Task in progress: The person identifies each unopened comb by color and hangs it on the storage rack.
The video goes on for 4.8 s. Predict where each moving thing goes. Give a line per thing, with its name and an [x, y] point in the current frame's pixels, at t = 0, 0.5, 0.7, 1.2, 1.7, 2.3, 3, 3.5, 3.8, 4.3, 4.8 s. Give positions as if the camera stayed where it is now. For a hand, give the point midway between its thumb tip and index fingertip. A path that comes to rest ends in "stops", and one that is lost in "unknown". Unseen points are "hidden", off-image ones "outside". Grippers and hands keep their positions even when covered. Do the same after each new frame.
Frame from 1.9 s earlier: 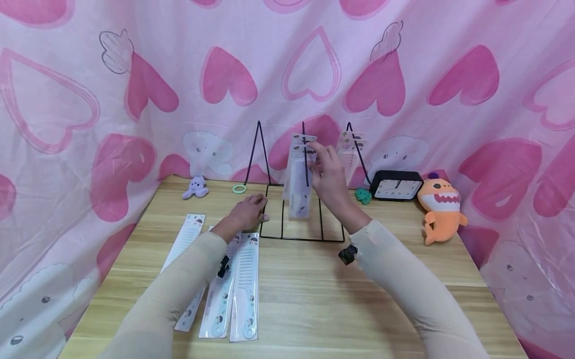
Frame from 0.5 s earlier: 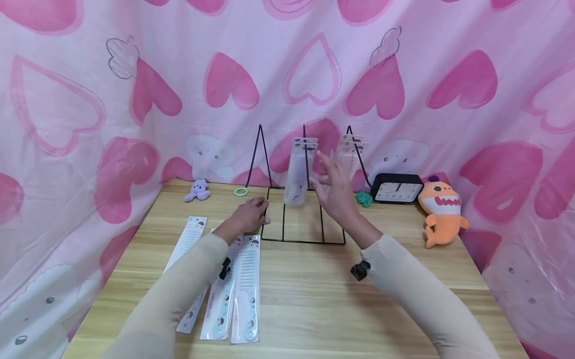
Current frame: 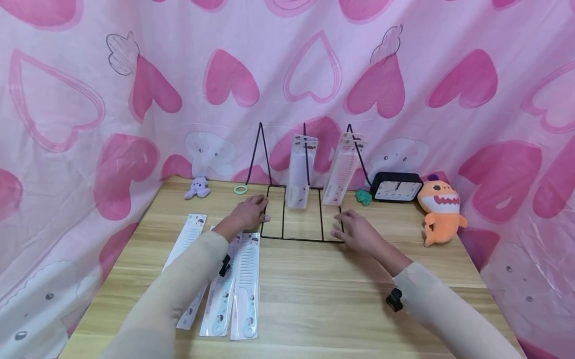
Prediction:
packaged light blue comb: [182, 246] [182, 246] [182, 246] [182, 246] [182, 246] [182, 246] [174, 258] [175, 257] [177, 257] [182, 241] [199, 229]

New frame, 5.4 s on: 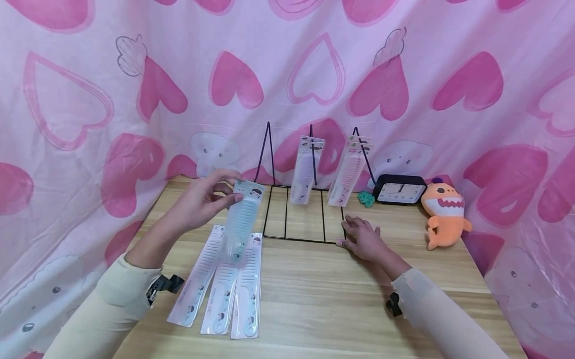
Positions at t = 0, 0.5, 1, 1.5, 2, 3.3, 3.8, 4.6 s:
packaged light blue comb: [242, 220] [247, 219] [252, 217] [262, 198] [267, 180] [267, 168] stops
left hand: [240, 191] [244, 188] [249, 184] [253, 167] [257, 150] [257, 138] [239, 157] [215, 238]

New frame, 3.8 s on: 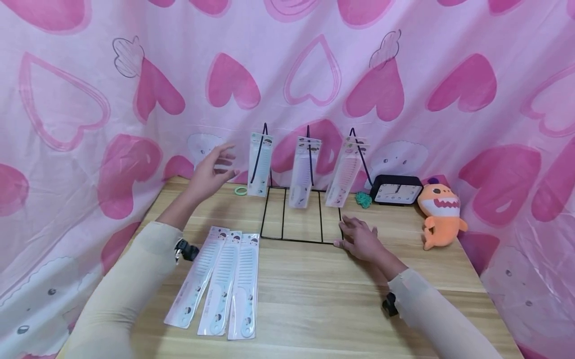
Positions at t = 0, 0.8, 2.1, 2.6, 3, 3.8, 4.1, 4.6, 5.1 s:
packaged light blue comb: [199, 276] [199, 276] [197, 275] [197, 273] [200, 261] [227, 225] [238, 221] [247, 218] [256, 193]
left hand: [236, 158] [213, 239] [210, 239] [212, 231] [215, 218] [232, 193] [240, 189] [246, 186] [251, 164]

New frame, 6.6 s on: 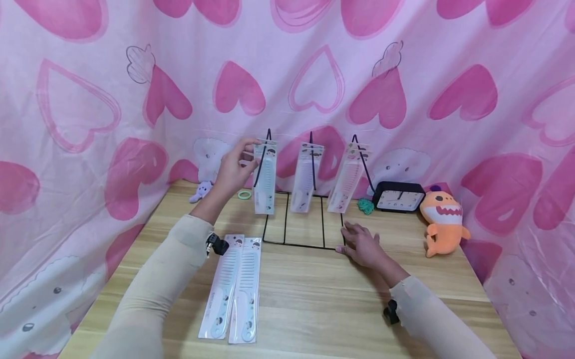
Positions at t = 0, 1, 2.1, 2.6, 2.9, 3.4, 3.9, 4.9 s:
packaged light blue comb: [223, 285] [223, 285] [223, 285] [221, 283] [222, 273] [228, 255] [241, 238] [254, 221]
left hand: [259, 151] [233, 201] [226, 247] [222, 240] [226, 232] [235, 217] [243, 206] [251, 190]

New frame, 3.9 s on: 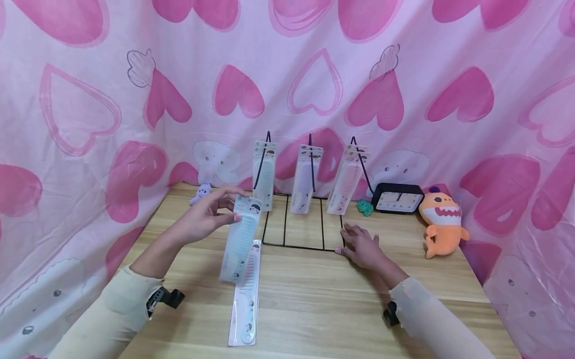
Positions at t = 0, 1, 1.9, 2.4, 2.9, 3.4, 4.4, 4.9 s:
packaged light blue comb: [241, 239] [254, 222] [260, 195] [264, 189] [265, 187] [261, 183] stops
left hand: [243, 207] [251, 192] [257, 168] [258, 162] [259, 159] [252, 154] [247, 230] [248, 253]

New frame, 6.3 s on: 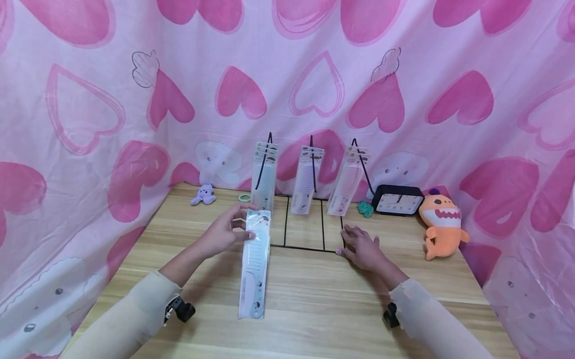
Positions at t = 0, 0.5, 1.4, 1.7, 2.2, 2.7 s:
packaged light blue comb: [255, 263] [254, 238] [256, 224] [259, 210] [262, 197] [264, 193]
left hand: [256, 223] [251, 205] [255, 191] [258, 180] [259, 169] [257, 163]

